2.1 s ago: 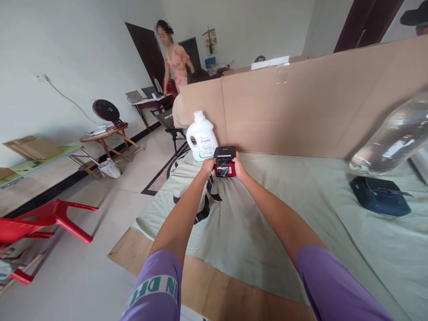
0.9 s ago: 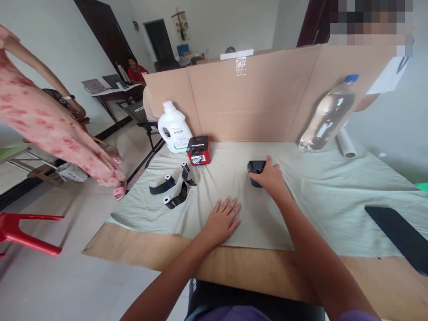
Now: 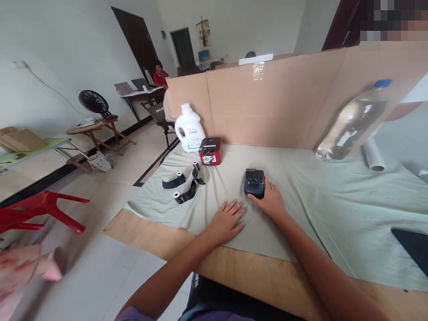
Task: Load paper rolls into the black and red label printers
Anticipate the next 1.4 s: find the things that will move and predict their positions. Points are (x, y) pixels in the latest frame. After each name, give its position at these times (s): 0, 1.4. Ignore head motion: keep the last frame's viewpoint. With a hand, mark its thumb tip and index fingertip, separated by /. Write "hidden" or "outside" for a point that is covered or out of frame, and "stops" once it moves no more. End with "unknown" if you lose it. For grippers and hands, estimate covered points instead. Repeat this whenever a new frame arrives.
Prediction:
left hand: (244, 225)/(247, 211) (230, 306)/(236, 280)
right hand: (250, 194)/(264, 177) (258, 217)/(266, 201)

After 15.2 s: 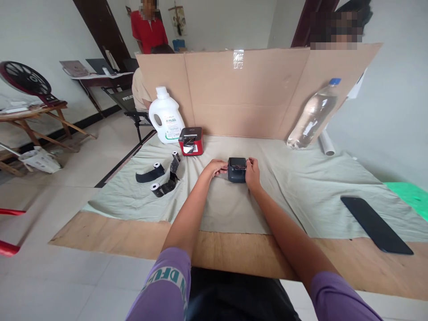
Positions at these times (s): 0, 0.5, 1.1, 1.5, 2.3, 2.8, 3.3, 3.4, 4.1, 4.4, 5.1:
left hand: (232, 163)/(229, 165) (225, 171)/(231, 167) (224, 169)/(228, 171) (224, 167)/(227, 171) (223, 168)/(226, 172) (223, 169)/(230, 169) (224, 167)/(227, 155) (226, 166)/(228, 153) (230, 163)/(232, 156) stops
right hand: (249, 160)/(248, 158) (250, 160)/(249, 158) (247, 158)/(248, 155) (247, 158)/(248, 155) (246, 158)/(249, 155) (249, 158)/(249, 154) (249, 159)/(249, 155) (249, 159)/(249, 155) (248, 158)/(239, 164) (246, 159)/(238, 166) (244, 165)/(240, 159)

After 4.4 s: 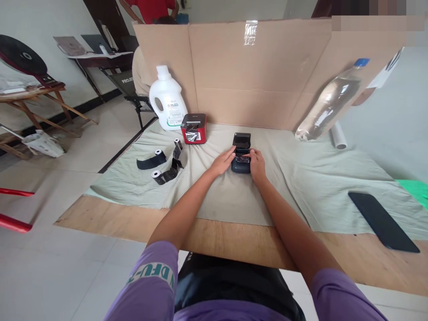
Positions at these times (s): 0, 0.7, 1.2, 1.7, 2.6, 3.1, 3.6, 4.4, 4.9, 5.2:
black label printer: (241, 159) (243, 156) (245, 155) (249, 156) (251, 157) stops
small black paper roll: (242, 154) (242, 154) (242, 153) (242, 153) (244, 152) (245, 143) (196, 156) stops
black paper roll with white core: (178, 147) (178, 147) (178, 147) (178, 147) (178, 147) (178, 147) (178, 147) (185, 134) (245, 148) (242, 151)
left hand: (234, 154)/(237, 147) (235, 154)/(237, 147) (235, 155)/(236, 147) (235, 155)/(237, 147) (240, 151)/(243, 153) (241, 142)/(245, 137) (202, 153)/(201, 151) (186, 136)/(185, 129) (244, 152)/(245, 141) (232, 144)/(232, 139)
right hand: (252, 150)/(243, 157) (250, 156)/(245, 150) (250, 156)/(248, 146) (250, 156)/(249, 146) (252, 154)/(254, 147) (268, 149)/(261, 149) (266, 150)/(259, 149) (260, 150)/(259, 146) (246, 147)/(242, 141) (245, 149)/(239, 146)

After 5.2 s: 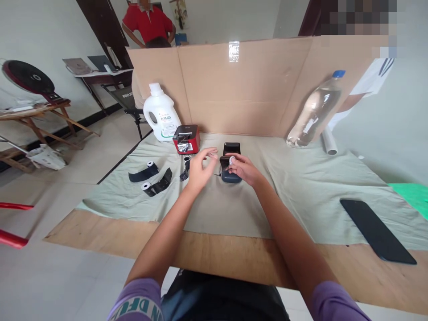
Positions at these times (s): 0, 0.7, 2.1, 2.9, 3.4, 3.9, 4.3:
black label printer: (231, 174) (231, 174) (231, 174) (228, 167) (228, 167) (226, 165) (225, 170)
left hand: (216, 156)/(217, 151) (217, 166)/(219, 160) (221, 170)/(222, 165) (225, 180)/(231, 172) stops
right hand: (230, 160)/(226, 157) (228, 164)/(225, 160) (224, 168)/(223, 164) (232, 163)/(230, 158) (234, 162)/(231, 162) (236, 151)/(235, 147) (234, 162)/(233, 157)

